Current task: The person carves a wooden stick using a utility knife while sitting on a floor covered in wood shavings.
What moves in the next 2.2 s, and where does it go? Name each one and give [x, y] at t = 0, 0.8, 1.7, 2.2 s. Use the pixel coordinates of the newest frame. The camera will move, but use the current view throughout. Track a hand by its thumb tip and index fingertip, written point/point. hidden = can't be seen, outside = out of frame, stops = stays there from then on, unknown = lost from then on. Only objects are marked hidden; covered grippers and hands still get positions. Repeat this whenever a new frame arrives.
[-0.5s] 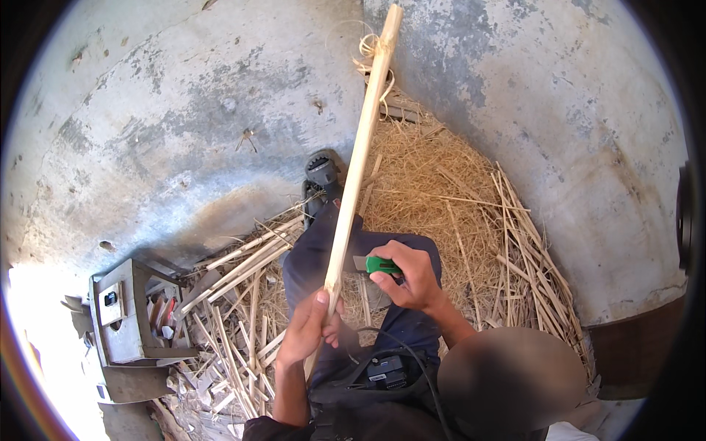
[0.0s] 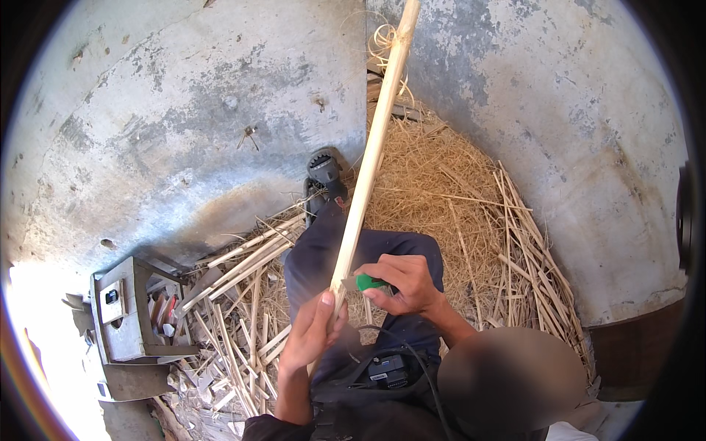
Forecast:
long pale wooden stick: [364, 184] [360, 188] [364, 185] [414, 236]
green utility knife: [370, 281] [368, 278] [370, 279] [432, 201]
left hand: [325, 290]/[344, 315] [338, 303]/[334, 309] [340, 312]/[332, 315] [357, 334]/[348, 336]
right hand: [362, 291]/[363, 272] [362, 286]/[362, 265] [363, 284]/[364, 263] [425, 201]/[420, 193]

